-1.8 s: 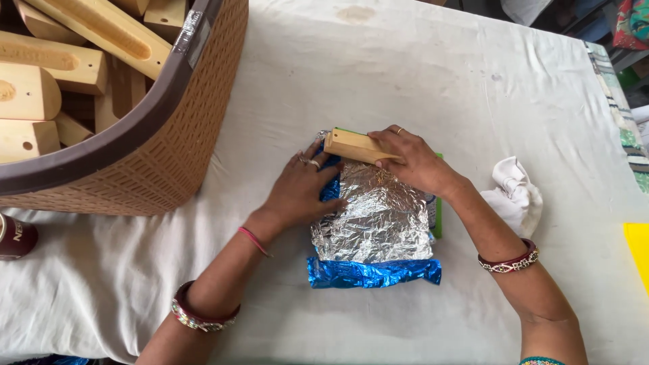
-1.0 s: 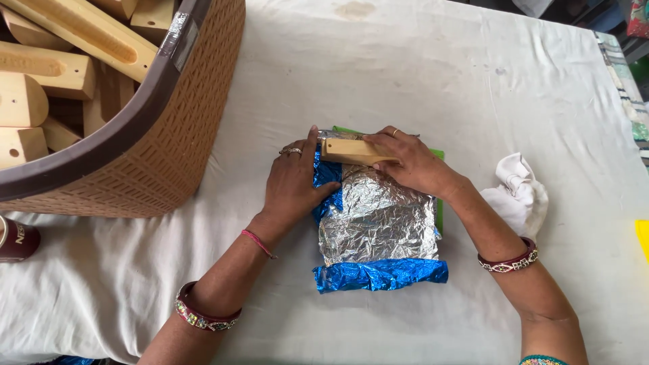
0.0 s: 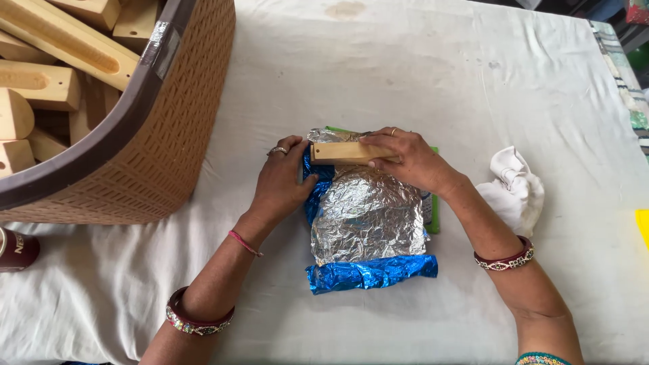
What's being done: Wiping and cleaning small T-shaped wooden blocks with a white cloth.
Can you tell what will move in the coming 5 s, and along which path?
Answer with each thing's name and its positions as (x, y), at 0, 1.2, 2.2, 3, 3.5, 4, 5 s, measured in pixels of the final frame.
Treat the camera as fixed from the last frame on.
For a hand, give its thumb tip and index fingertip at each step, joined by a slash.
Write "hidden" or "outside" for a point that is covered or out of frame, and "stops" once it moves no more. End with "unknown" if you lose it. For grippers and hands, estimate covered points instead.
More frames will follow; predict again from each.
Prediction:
blue and silver foil wrapper: (368, 217) (366, 218) (366, 217) (367, 200) stops
left hand: (315, 178)/(303, 141) (322, 150)/(298, 125) (330, 169)/(315, 144) (319, 162)/(316, 150) (316, 165)/(317, 153) (323, 174)/(317, 174) (318, 173)/(312, 150)
right hand: (368, 166)/(358, 141) (396, 140)/(395, 121) (392, 170)/(387, 147) (392, 164)/(402, 155) (385, 158)/(386, 140) (383, 162)/(386, 142) (381, 168)/(386, 139)

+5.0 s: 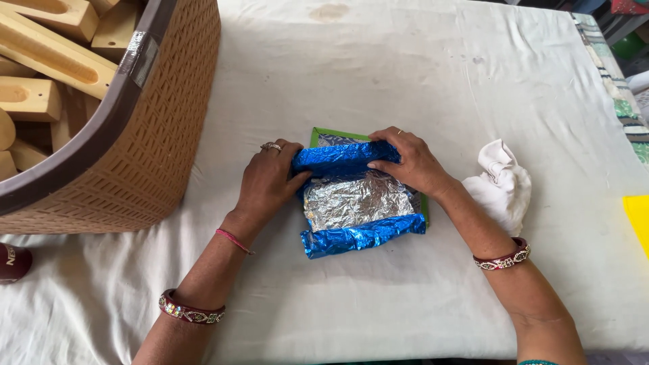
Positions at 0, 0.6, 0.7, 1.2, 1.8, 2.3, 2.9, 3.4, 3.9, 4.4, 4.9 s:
blue and silver foil wrapper: (359, 196) (355, 193) (355, 195) (355, 198) (349, 193) (351, 182) (348, 186) (346, 188) (345, 187) (341, 191) (341, 193)
left hand: (307, 174)/(300, 152) (305, 174)/(297, 155) (303, 176)/(294, 154) (317, 209)/(302, 209) (297, 182)/(293, 167) (297, 182)/(301, 154) (299, 180)/(290, 169) (291, 192)/(283, 198) (299, 175)/(291, 155) (302, 194)/(301, 172) (295, 182)/(280, 176)
right hand: (369, 166)/(373, 137) (372, 156)/(365, 145) (372, 161)/(363, 147) (369, 172)/(360, 151) (368, 176)/(362, 150) (361, 170)/(366, 146) (363, 172)/(358, 149) (362, 174)/(358, 150) (365, 178)/(361, 155) (365, 181)/(359, 163) (360, 197)/(353, 170)

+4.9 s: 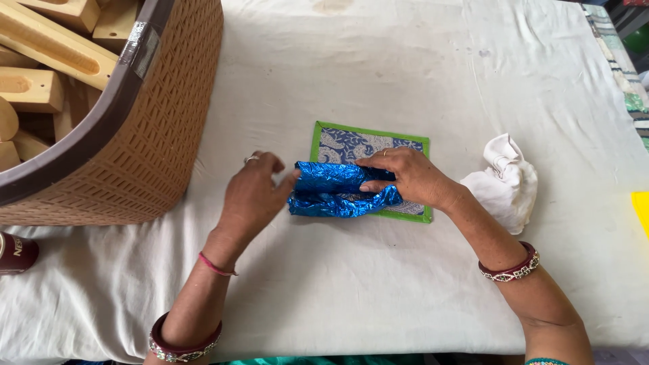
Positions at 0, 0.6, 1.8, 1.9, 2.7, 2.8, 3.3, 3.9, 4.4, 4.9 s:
blue and silver foil wrapper: (343, 189) (346, 171) (357, 185) (356, 184) (349, 179) (349, 179) (350, 152) (344, 154) (358, 142) (361, 142)
left hand: (297, 178)/(281, 171) (291, 182)/(287, 183) (323, 181)/(324, 157) (319, 181)/(320, 157) (323, 184)/(326, 159) (322, 183)/(327, 155) (357, 214)/(351, 177) (353, 208)/(349, 186) (312, 154)/(306, 131) (321, 149)/(328, 142)
right hand: (362, 192)/(355, 165) (363, 173)/(362, 151) (372, 168)/(378, 153) (376, 160)/(377, 151) (365, 185)/(365, 161) (364, 186)/(363, 161) (370, 167)/(381, 145) (364, 175)/(367, 143) (367, 150)/(368, 133) (366, 148)/(369, 135)

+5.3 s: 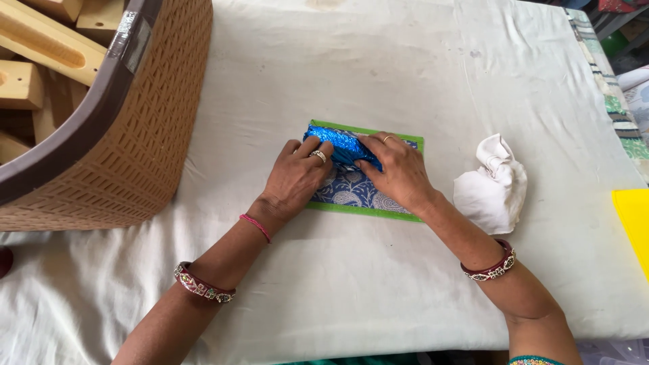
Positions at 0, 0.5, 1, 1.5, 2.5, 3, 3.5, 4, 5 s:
blue and silver foil wrapper: (345, 146) (341, 157) (357, 161) (350, 160) (358, 161) (352, 155) (407, 83) (438, 57) (428, 63)
left hand: (319, 171)/(322, 168) (324, 153)/(320, 133) (322, 172)/(321, 143) (311, 173)/(315, 137) (313, 162)/(306, 145) (313, 155)/(301, 132) (301, 148)/(296, 132) (303, 148)/(302, 135) (292, 158)/(291, 140)
right hand: (357, 164)/(360, 138) (356, 173)/(358, 149) (393, 180)/(393, 148) (371, 182)/(372, 144) (388, 183)/(387, 146) (378, 174)/(372, 139) (433, 100)/(430, 77) (461, 81)/(462, 49) (438, 132)/(452, 115)

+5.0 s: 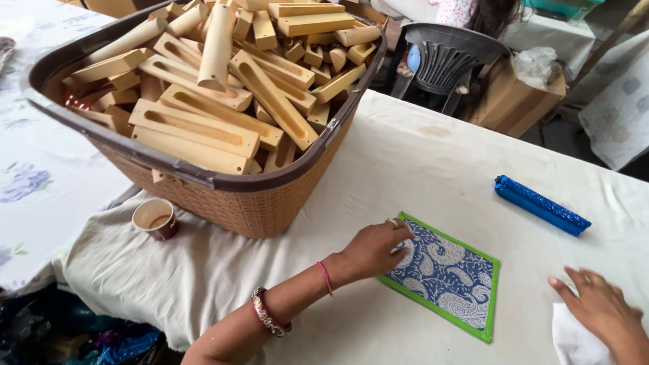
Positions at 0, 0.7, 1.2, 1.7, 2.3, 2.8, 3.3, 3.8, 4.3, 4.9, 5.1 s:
white cloth: (573, 340) (573, 340) (573, 340) (573, 340) (573, 340) (573, 340) (573, 340) (573, 340) (566, 337) (633, 364) (638, 348)
slotted wooden block: (217, 49) (217, 49) (217, 49) (217, 49) (241, 29) (199, 13) (223, 90) (214, 60) (481, 275) (467, 286) (453, 264)
slotted wooden block: hidden hidden hidden hidden hidden hidden hidden hidden (481, 280) (561, 323) (561, 323)
left hand: (406, 250)/(409, 236) outside/(330, 332) unknown
right hand: (553, 283)/(573, 272) (566, 313)/(583, 300) (551, 299)/(567, 287) (546, 295)/(562, 285) (555, 296)/(566, 282) (544, 302)/(558, 291) (546, 304)/(562, 295) (555, 306)/(565, 291) (557, 331)/(562, 297) (635, 350)/outside outside

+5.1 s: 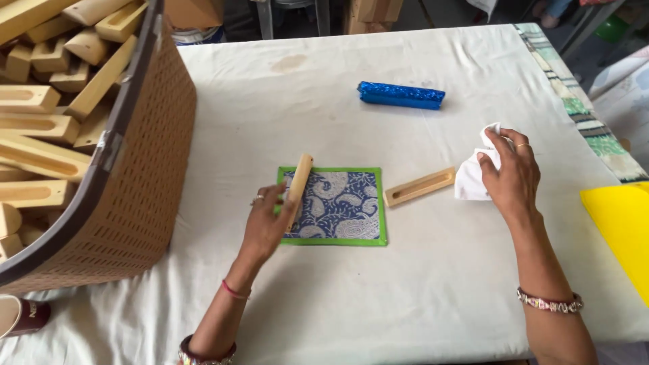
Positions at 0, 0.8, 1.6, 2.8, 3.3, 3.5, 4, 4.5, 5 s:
white cloth: (475, 170) (295, 205) (317, 180) (350, 231) (338, 256) (327, 260) (340, 218) (307, 258) (323, 224)
slotted wooden block: (297, 192) (293, 189) (297, 185) (328, 201) (319, 206) (315, 209) (319, 203) (314, 196) (319, 198)
left hand: (292, 195)/(285, 176) (291, 229)/(270, 217) (294, 208)/(279, 210) (312, 231)/(322, 210) (299, 205)/(320, 215) (288, 197)/(319, 208) (298, 204)/(316, 220) (286, 198)/(310, 215) (298, 202)/(314, 218)
right hand: (478, 158)/(485, 133) (287, 200)/(276, 179) (314, 167)/(307, 152) (336, 210)/(331, 204) (323, 235)/(314, 225) (312, 249)/(299, 245) (334, 201)/(322, 192) (300, 252)/(289, 242) (322, 213)/(315, 203)

